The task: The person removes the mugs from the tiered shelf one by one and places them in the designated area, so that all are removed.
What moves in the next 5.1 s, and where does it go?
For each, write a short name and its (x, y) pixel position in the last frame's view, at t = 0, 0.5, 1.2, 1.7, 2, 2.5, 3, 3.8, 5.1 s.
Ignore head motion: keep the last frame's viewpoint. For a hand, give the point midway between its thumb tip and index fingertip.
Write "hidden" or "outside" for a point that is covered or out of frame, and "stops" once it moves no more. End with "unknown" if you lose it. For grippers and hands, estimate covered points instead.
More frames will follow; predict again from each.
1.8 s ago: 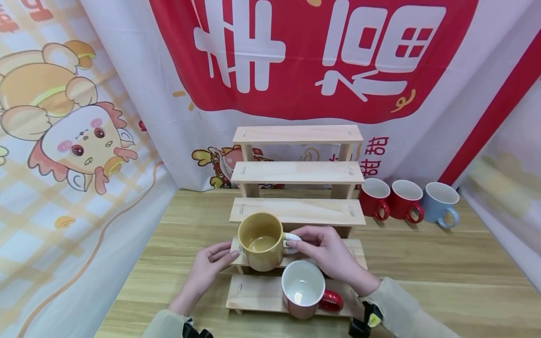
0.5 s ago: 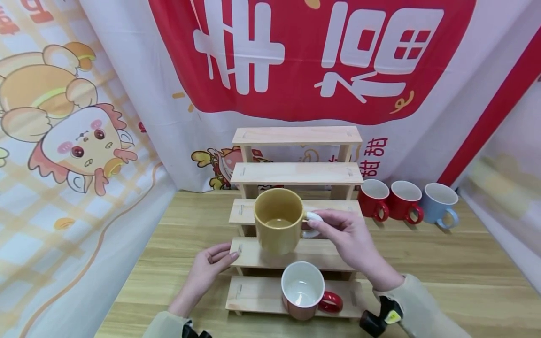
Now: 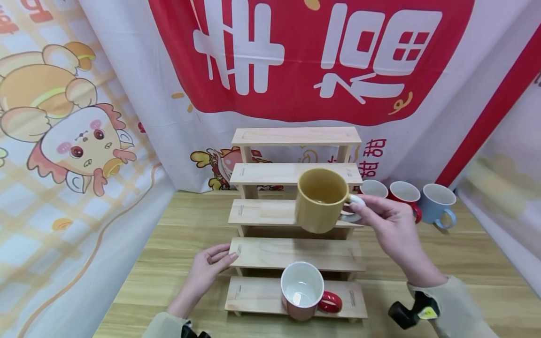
yellow mug with white handle: (322, 200) (372, 184) (413, 195) (391, 227) (385, 233) (383, 234) (383, 238) stops
right hand: (347, 200) (398, 189) (435, 204) (408, 230) (400, 235) (394, 244) (388, 254) (397, 234) (320, 295)

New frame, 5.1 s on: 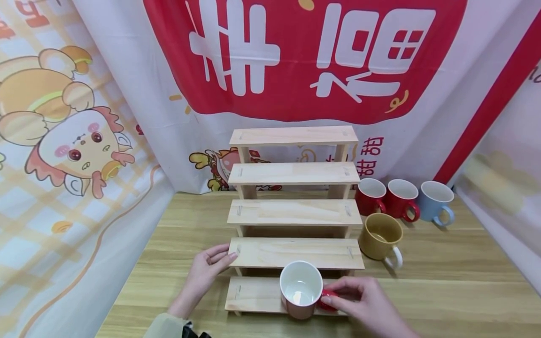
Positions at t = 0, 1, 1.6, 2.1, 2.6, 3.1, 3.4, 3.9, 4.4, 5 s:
red mug with white inside: (302, 289) (303, 289) (305, 288) (314, 285) (338, 265) (389, 231) (423, 216) (441, 221) (425, 234) (419, 233)
right hand: (318, 293) (320, 295) (323, 292) (335, 288) (361, 271) (417, 243) (449, 231) (461, 235) (437, 246) (426, 243)

